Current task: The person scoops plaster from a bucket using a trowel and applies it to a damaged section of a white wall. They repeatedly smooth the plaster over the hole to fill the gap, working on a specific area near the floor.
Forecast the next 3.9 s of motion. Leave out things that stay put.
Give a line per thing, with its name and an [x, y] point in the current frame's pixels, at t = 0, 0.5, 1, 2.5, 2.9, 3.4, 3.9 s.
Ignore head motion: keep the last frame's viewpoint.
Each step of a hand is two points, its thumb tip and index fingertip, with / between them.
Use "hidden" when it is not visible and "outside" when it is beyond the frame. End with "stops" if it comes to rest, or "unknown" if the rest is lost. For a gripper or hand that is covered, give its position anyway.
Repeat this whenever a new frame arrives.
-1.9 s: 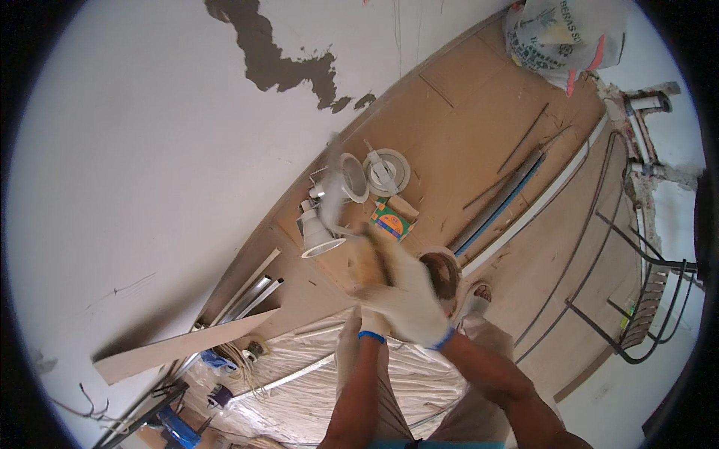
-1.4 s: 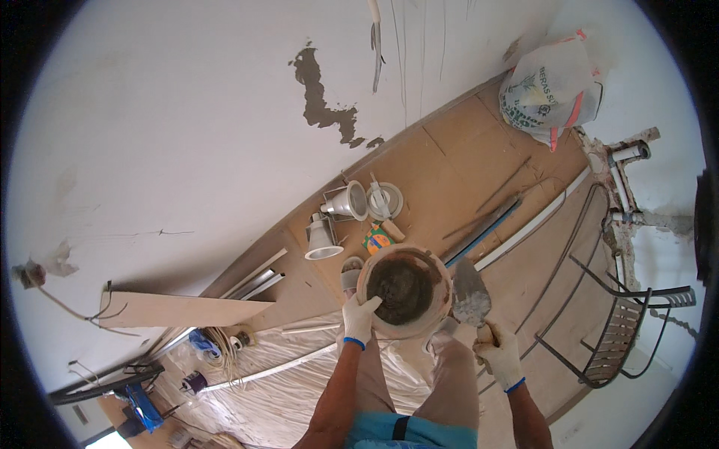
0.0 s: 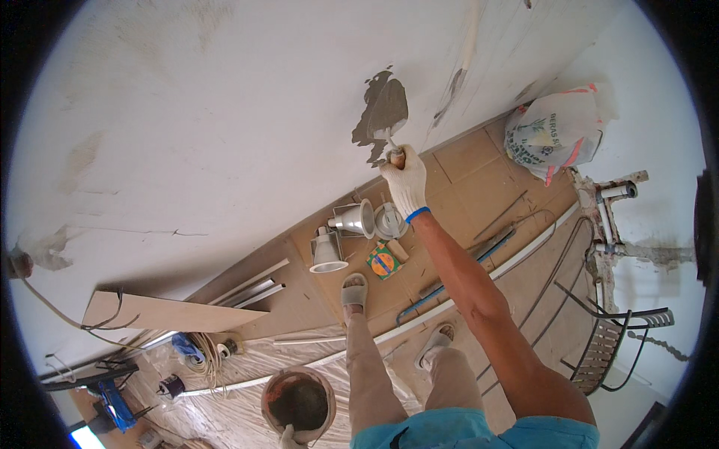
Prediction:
metal trowel with wooden handle: [389, 116] [379, 103] [393, 122] [398, 148] [371, 134] [362, 138] [368, 139]
round plaster bucket: [299, 404] [302, 425] [298, 414] [303, 420] [300, 417] [284, 408] [274, 400]
left hand: [290, 427]/[288, 420] [295, 448]/[300, 445] [291, 437]/[291, 432] [295, 442]/[294, 438] [291, 440]/[290, 435] [274, 428]/[274, 424] [261, 420]/[261, 417]
right hand: [385, 164]/[394, 159] [378, 145]/[387, 141] [392, 161]/[401, 156] [389, 187]/[395, 183] [348, 175]/[357, 170] [339, 172]/[347, 170] [341, 178]/[347, 177]

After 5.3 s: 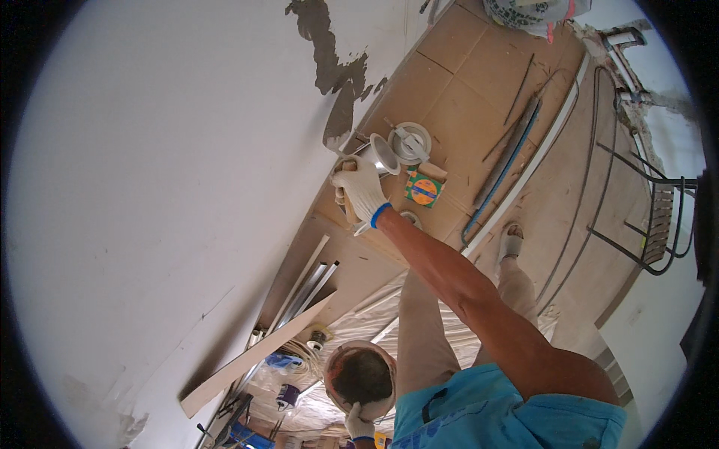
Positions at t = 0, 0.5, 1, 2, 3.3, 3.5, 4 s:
metal trowel with wooden handle: [338, 128] [323, 126] [314, 117] [320, 99] [321, 111] [324, 137] [319, 115]
right hand: [330, 178]/[336, 172] [315, 180]/[322, 175] [308, 170]/[314, 166] [310, 160]/[316, 157] [313, 165]/[319, 160] [322, 187]/[327, 183] [308, 167]/[314, 163]

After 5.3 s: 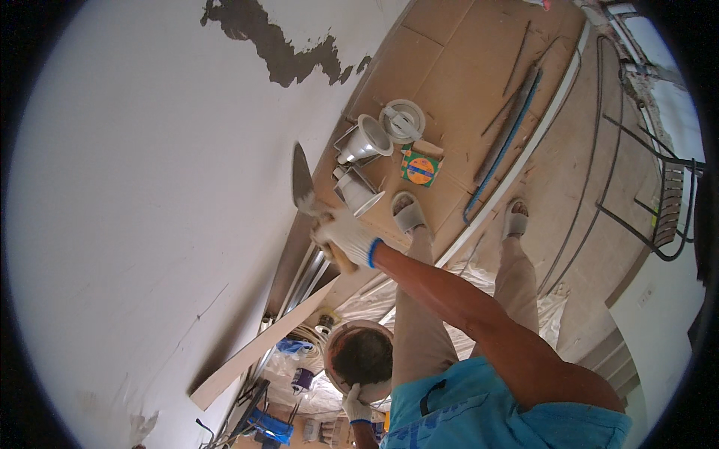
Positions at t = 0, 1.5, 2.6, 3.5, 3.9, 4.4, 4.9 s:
metal trowel with wooden handle: [304, 191] [578, 225] [576, 226] [583, 214] [583, 201] [583, 193] [586, 201]
round plaster bucket: [361, 358] [403, 346] [395, 333] [401, 309] [413, 316] [433, 331] [440, 333]
left hand: [357, 388]/[353, 380] [398, 370]/[395, 365] [388, 354]/[383, 352] [401, 335]/[391, 336] [415, 339]/[408, 342] [435, 351]/[431, 353] [441, 354]/[438, 355]
right hand: [314, 235]/[317, 231] [580, 240]/[585, 237] [583, 252]/[584, 252] [581, 219]/[583, 221] [588, 217]/[588, 212] [592, 214]/[588, 200] [595, 220]/[599, 221]

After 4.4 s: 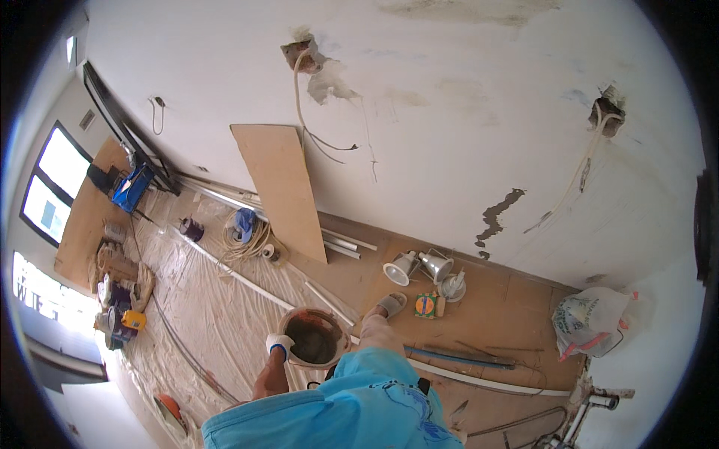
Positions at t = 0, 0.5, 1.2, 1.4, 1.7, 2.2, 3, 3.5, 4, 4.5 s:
metal trowel with wooden handle: [457, 415] [461, 408] [449, 422] [448, 424] [446, 424] [434, 430] [403, 429] [369, 423] [368, 441] outside
round plaster bucket: [312, 338] [307, 345] [313, 330] [315, 328] [310, 328] [306, 322] [347, 271] [373, 259] [380, 264] [425, 291]
left hand: [293, 342]/[287, 341] [288, 349]/[282, 348] [293, 332]/[287, 331] [294, 329]/[289, 327] [291, 328]/[287, 324] [288, 320]/[286, 315] [326, 261]/[325, 254] [358, 245]/[359, 239] [366, 249]/[365, 242] [417, 272]/[419, 264]
right hand: [447, 428]/[452, 425] [451, 421]/[451, 427] [442, 434]/[439, 440] [441, 435]/[438, 443] [442, 433]/[437, 440] [424, 443]/[423, 445] [388, 436]/[381, 439] [340, 421]/[331, 424] [351, 443]/[345, 441] [328, 447]/[326, 448]

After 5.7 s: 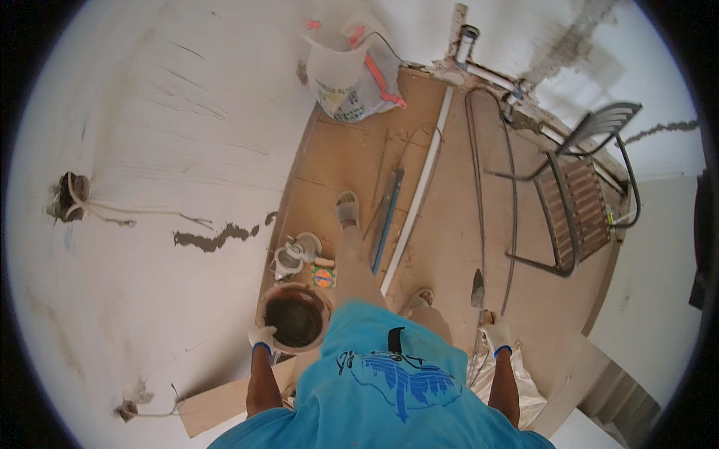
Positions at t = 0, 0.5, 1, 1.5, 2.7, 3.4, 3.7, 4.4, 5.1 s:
metal trowel with wooden handle: [477, 294] [361, 150] [329, 80] [327, 84] [397, 110] [451, 120] [442, 103] [356, 123] [337, 131]
round plaster bucket: [294, 318] [282, 303] [310, 315] [322, 309] [319, 281] [293, 214] [303, 182] [311, 138] [327, 131]
white woven sack with red stripe: [352, 70] [352, 70] [348, 59] [365, 63] [401, 77] [399, 85] stops
left hand: [274, 330]/[268, 323] [265, 319]/[261, 312] [293, 335]/[288, 331] [309, 328]/[306, 328] [304, 300]/[299, 296] [273, 228]/[269, 228] [282, 196]/[278, 197] [289, 147]/[287, 152] [302, 140]/[300, 147]
right hand: [480, 325]/[484, 318] [382, 177]/[387, 163] [345, 84]/[347, 76] [338, 84]/[340, 76] [423, 120]/[423, 115] [466, 132]/[463, 118] [454, 124]/[453, 111] [394, 122]/[388, 113] [365, 122]/[366, 120]

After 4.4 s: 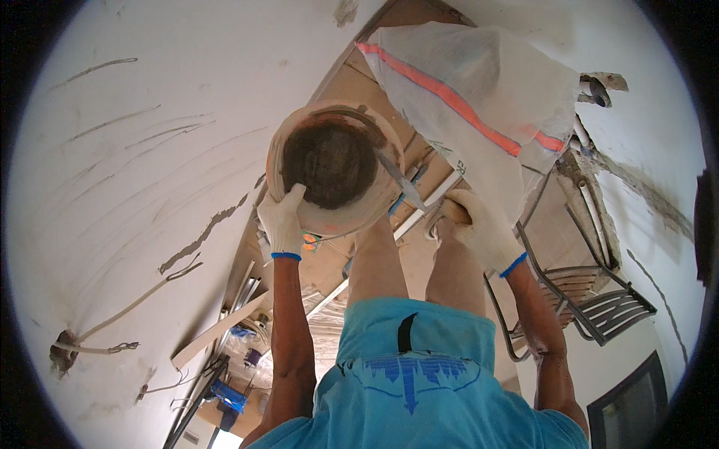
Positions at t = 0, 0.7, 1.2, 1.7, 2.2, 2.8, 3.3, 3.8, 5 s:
metal trowel with wooden handle: [404, 186] [374, 192] [373, 191] [362, 202] [368, 206] [402, 172] [397, 85] [375, 53] [352, 36]
round plaster bucket: [334, 167] [359, 174] [371, 180] [378, 183] [374, 194] [337, 192] [327, 180] [348, 150] [366, 181]
left hand: [300, 185]/[295, 176] [322, 189]/[316, 181] [334, 193]/[326, 187] [341, 195]/[333, 191] [338, 203]/[328, 200] [310, 214]/[300, 204] [304, 205]/[292, 192] [326, 169]/[314, 160] [359, 175]/[358, 162]
right hand: [453, 223]/[451, 195] [417, 200]/[419, 192] [408, 195]/[408, 187] [398, 206]/[395, 200] [412, 216]/[409, 212] [440, 217]/[435, 200] [405, 134]/[406, 117] [385, 96]/[386, 83] [355, 73]/[362, 63]

